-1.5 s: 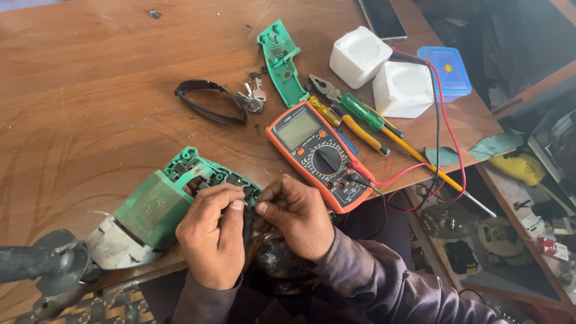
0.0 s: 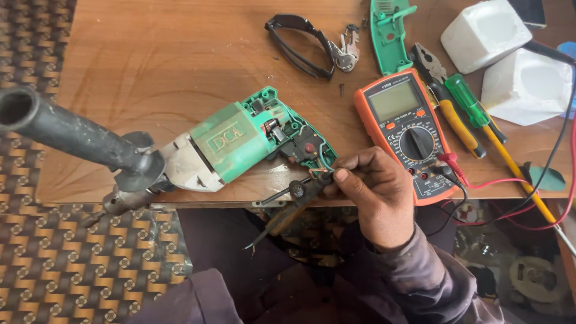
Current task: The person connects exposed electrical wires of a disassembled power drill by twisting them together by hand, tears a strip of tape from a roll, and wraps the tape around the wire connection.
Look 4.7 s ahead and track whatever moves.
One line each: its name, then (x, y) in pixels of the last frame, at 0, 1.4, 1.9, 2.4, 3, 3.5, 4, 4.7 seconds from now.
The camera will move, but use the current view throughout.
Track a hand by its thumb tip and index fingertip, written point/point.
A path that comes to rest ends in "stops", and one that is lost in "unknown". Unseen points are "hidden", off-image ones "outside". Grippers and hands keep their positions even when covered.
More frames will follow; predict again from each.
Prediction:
green power drill: (214, 150) (188, 147) (181, 143) stops
black power cord with chuck key: (288, 211) (259, 234) (235, 208) (191, 197) (206, 205) (198, 211) (198, 208) (199, 207)
left hand: (333, 308)/(297, 245) (253, 247)/(245, 220) (224, 209)/(230, 185) (269, 231)/(263, 198) (292, 211)/(290, 205) (287, 215)/(285, 207) (283, 212)/(283, 209) (290, 216)/(284, 212)
right hand: (339, 171)/(341, 167) (332, 203)/(327, 200) (313, 229)/(317, 222) (298, 222)/(301, 219) (303, 224)/(313, 226) (446, 200)/(452, 183) (453, 178)/(463, 161) (453, 182)/(470, 164)

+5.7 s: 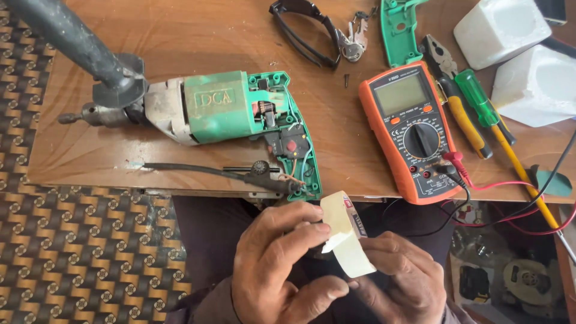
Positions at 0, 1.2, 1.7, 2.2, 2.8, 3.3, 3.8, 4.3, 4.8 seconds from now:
roll of masking tape: (349, 234) (383, 232) (374, 230) (371, 241) (358, 241) (350, 268) (352, 275) (349, 268) (362, 243)
left hand: (343, 286)/(319, 228) (347, 271)/(359, 242) (345, 254)/(339, 244) (345, 276)/(334, 251) (338, 259)/(330, 251) (331, 276)/(326, 272) (344, 291)/(331, 281) (337, 294)/(333, 285) (310, 268)/(311, 246)
right hand: (346, 279)/(363, 255) (362, 260)/(375, 238) (356, 265)/(365, 246) (361, 276)/(372, 265) (341, 272)/(350, 251) (343, 287)/(334, 242) (345, 295)/(335, 244) (346, 279)/(346, 256) (352, 284)/(353, 259)

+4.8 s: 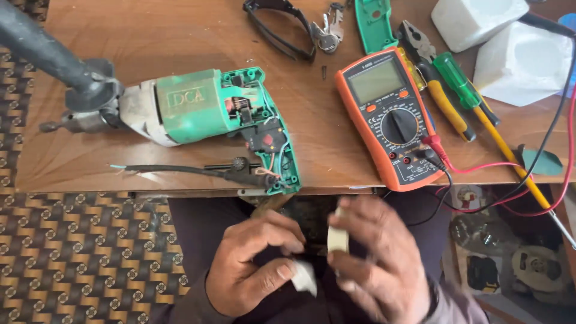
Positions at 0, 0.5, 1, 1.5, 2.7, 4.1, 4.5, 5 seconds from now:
black power cord with chuck key: (203, 172) (203, 172) (203, 172) (203, 172) (146, 171) (150, 171) (147, 160) (137, 184)
roll of masking tape: (339, 238) (346, 158) stops
strip of white tape: (303, 277) (281, 236) (299, 257) (308, 257) (316, 173) (306, 189) (337, 179) (336, 177)
left hand: (291, 265)/(294, 243) (259, 232)/(258, 213) (286, 240)/(291, 224) (287, 237)/(283, 223) (273, 189)/(283, 174) (279, 192)/(268, 186) (277, 178)/(275, 167) (279, 190)/(286, 156)
right hand: (336, 280)/(335, 255) (318, 222)/(315, 196) (295, 283)/(312, 258) (300, 274)/(301, 246) (321, 175)/(317, 168) (287, 195)/(288, 184) (312, 193)/(317, 168) (333, 206)/(319, 157)

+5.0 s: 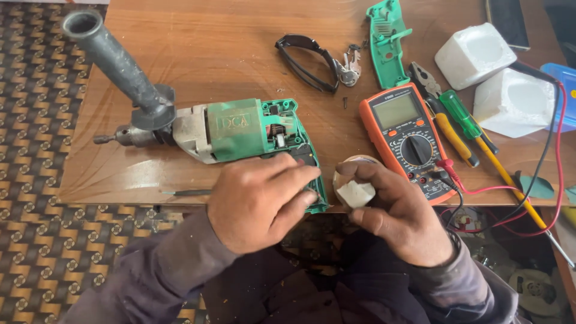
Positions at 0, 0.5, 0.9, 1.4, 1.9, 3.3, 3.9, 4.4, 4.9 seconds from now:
black power cord with chuck key: (193, 193) (211, 196) (211, 196) (211, 196) (211, 196) (215, 197) (218, 193) (220, 194) (222, 183)
strip of white tape: (356, 193) (348, 213) (346, 228) (344, 233) (346, 221) (336, 188) (335, 190) (328, 196) (302, 195)
left hand: (311, 202)/(318, 172) (322, 211)/(319, 207) (331, 216)/(330, 211) (327, 229)/(318, 226) (320, 231)/(311, 229) (307, 200)/(307, 187) (318, 205)/(304, 194) (316, 205)/(315, 190) (315, 208)/(312, 197)
right hand: (354, 218)/(340, 175) (344, 239)/(347, 199) (339, 256)/(341, 196) (349, 252)/(345, 235) (341, 231)/(340, 224) (329, 203)/(322, 196) (330, 198)/(326, 200) (333, 206)/(332, 196) (306, 206)/(308, 189)

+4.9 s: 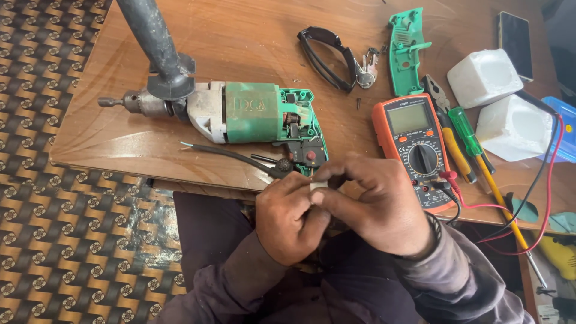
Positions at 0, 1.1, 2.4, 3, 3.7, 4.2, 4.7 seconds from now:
black power cord with chuck key: (248, 160) (234, 153) (234, 156) (245, 157) (252, 153) (249, 154) (242, 152)
strip of white tape: (319, 186) (314, 200) (322, 192) (331, 179) (335, 182) (334, 184) (336, 190)
left hand: (329, 201)/(327, 189) (314, 182)/(308, 181) (323, 182)/(309, 175) (332, 188)/(321, 164) (332, 191)/(319, 177) (323, 182)/(321, 172) (326, 190)/(319, 185)
right hand: (321, 197)/(325, 181) (317, 201)/(328, 193) (331, 192)/(320, 179) (341, 176)/(350, 169) (347, 177)/(355, 173) (346, 189)/(355, 183) (342, 198)/(356, 191)

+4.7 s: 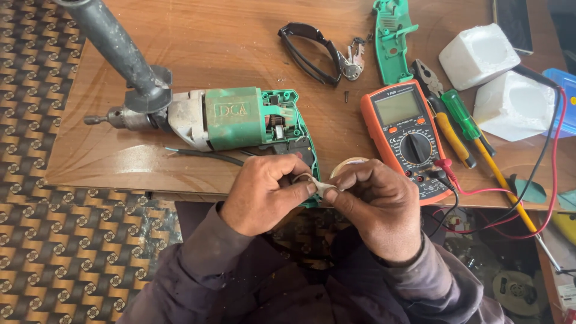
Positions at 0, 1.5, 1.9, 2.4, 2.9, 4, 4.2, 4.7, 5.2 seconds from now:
black power cord with chuck key: (221, 157) (220, 157) (241, 164) (213, 158) (218, 160) (211, 156) stops
strip of white tape: (323, 187) (328, 181) (327, 182) (325, 189) (316, 191) (310, 186) (304, 185) (310, 192) (309, 192)
left hand: (312, 187)/(306, 183) (299, 188)/(297, 160) (265, 184)/(262, 167) (302, 176)/(299, 162) (305, 184)/(308, 173) (305, 192)/(304, 182) (295, 187)/(301, 176) (297, 188)/(298, 178) (305, 188)/(310, 174)
right hand: (329, 194)/(342, 187) (354, 184)/(361, 159) (352, 198)/(355, 167) (321, 206)/(327, 191) (317, 212)/(317, 197) (306, 198)/(312, 192) (309, 192)/(313, 191) (309, 201)/(319, 192) (304, 208)/(315, 199)

